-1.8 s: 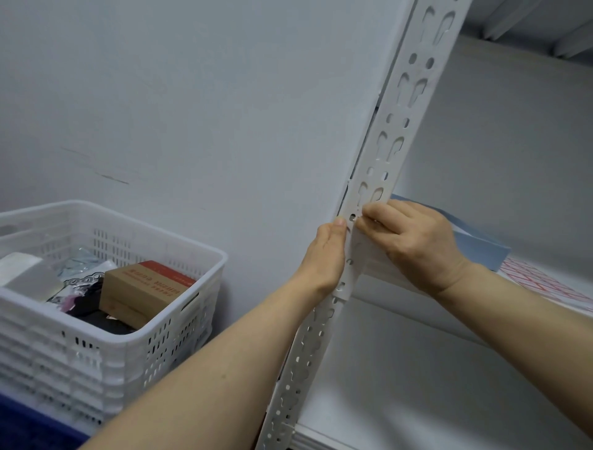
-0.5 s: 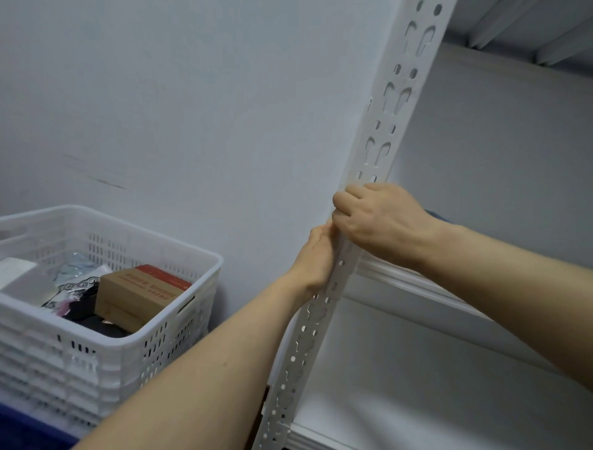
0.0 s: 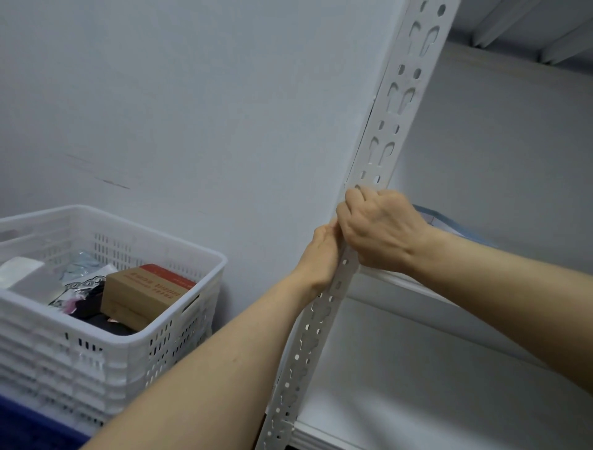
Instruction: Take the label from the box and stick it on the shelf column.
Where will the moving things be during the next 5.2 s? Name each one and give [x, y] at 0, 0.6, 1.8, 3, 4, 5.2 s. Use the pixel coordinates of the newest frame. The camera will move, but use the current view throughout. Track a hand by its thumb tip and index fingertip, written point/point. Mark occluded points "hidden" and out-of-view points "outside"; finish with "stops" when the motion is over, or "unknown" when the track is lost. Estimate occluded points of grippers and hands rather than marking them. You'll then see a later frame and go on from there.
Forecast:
left hand: [334, 219]/[350, 227] [333, 216]/[340, 227] [479, 185]/[466, 173] [457, 177]/[460, 196] [455, 207]/[447, 193] [354, 225]/[362, 218]
right hand: [364, 220]/[362, 228] [383, 219]/[385, 220] [478, 191]/[479, 196] [483, 197]/[482, 199] [468, 221]/[459, 216] [383, 176]/[360, 188]

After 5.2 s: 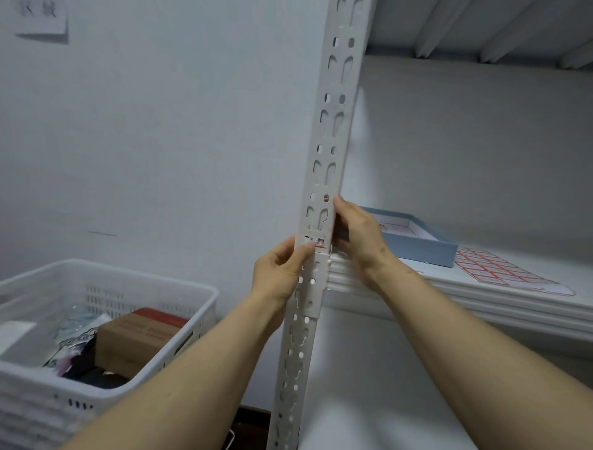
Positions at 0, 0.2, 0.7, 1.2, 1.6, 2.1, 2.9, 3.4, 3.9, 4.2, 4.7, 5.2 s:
left hand: [314, 244]/[319, 237] [313, 243]/[317, 231] [314, 241]/[319, 232] [313, 238]/[317, 231] [316, 239]/[319, 232] [313, 234]/[320, 232] [313, 231]/[320, 232] [310, 228]/[321, 232] [312, 231]/[318, 234] [315, 227]/[322, 240] [314, 227]/[282, 220] [348, 229]/[311, 200]
right hand: [332, 195]/[313, 208] [331, 196]/[312, 207] [326, 197]/[312, 209] [325, 197]/[312, 209] [324, 197]/[312, 209] [323, 198]/[311, 210] [323, 198]/[312, 212] [329, 197]/[313, 208] [337, 199]/[320, 206] [335, 197]/[319, 205] [356, 202]/[350, 199] [350, 227]/[345, 230]

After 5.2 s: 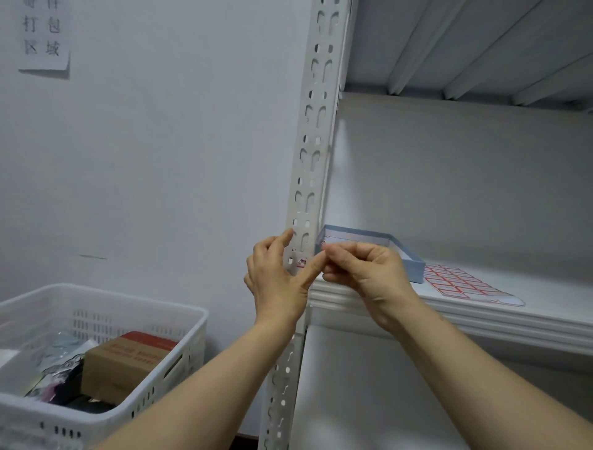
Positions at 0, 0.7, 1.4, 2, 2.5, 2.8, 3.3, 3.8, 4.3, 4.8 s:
left hand: [326, 251]/[294, 226] [293, 256]/[299, 248] [294, 251]/[296, 248] [301, 246]/[278, 228] [374, 223]/[355, 202] [372, 230]/[377, 205] [362, 240]/[364, 220] [363, 249]/[364, 215] [295, 270]/[272, 256] [300, 268]/[300, 255]
right hand: [326, 250]/[322, 253] [318, 229]/[318, 227] [319, 231]/[317, 230] [319, 238]/[317, 236] [372, 217]/[367, 229] [405, 202]/[402, 220] [398, 234]/[381, 223] [373, 221]/[373, 216] [321, 213]/[296, 235] [320, 214]/[296, 227]

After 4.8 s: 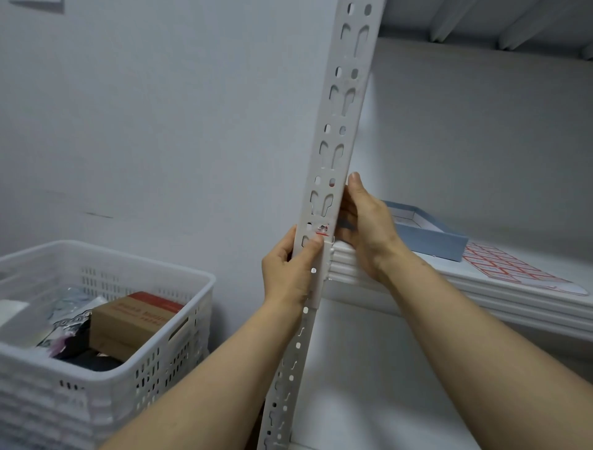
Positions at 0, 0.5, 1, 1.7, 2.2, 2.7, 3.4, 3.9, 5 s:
right hand: [348, 173]/[318, 186] [344, 174]/[317, 189] [340, 175]/[315, 189] [338, 175]/[315, 191] [338, 174]/[316, 192] [337, 175]/[315, 191] [335, 176]/[313, 193] [333, 176]/[313, 195] [334, 174]/[314, 198]

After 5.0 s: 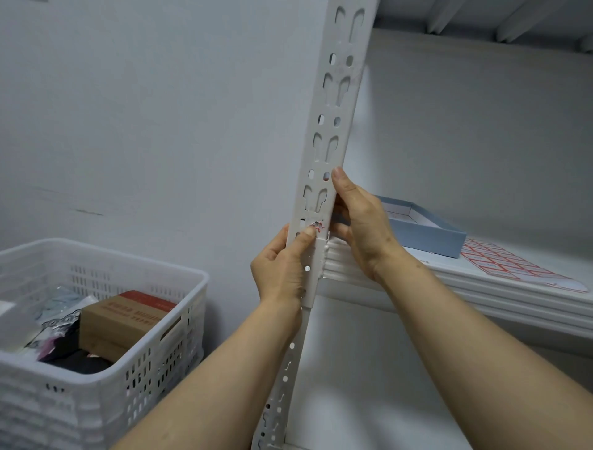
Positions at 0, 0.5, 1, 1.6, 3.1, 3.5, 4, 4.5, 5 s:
tiny label scrap: hidden hidden hidden hidden hidden [335, 209] [409, 193] hidden hidden
left hand: [316, 228]/[313, 218] [318, 226]/[309, 222] [312, 240]/[316, 222] [296, 228]/[306, 231] [293, 227]/[310, 230] [292, 226]/[309, 230] [284, 228]/[295, 222] [286, 226]/[301, 229] [287, 227]/[301, 231]
right hand: [329, 167]/[308, 193] [330, 166]/[309, 185] [327, 174]/[332, 175] [319, 206]/[324, 223] [326, 206]/[326, 216] [338, 210]/[345, 213] [424, 190]/[412, 195] [427, 206]/[426, 204] [421, 206]/[413, 196]

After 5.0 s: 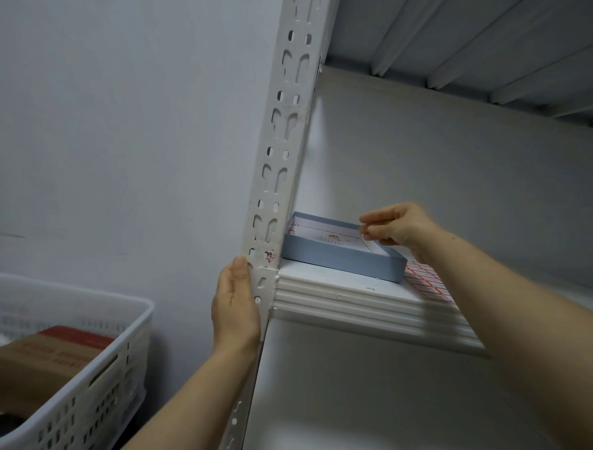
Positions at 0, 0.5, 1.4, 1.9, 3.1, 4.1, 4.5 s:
left hand: [236, 256]/[252, 259] [236, 257]/[249, 257] [267, 262]/[263, 259] [269, 259]/[264, 258] [274, 246]/[264, 253] [279, 249]/[268, 252] [278, 248]/[267, 251]
right hand: [368, 233]/[361, 223] [373, 230]/[363, 229] [290, 248]/[268, 229] [283, 253]/[264, 229] [279, 240]/[263, 229] [282, 235]/[266, 229] [281, 235]/[266, 228]

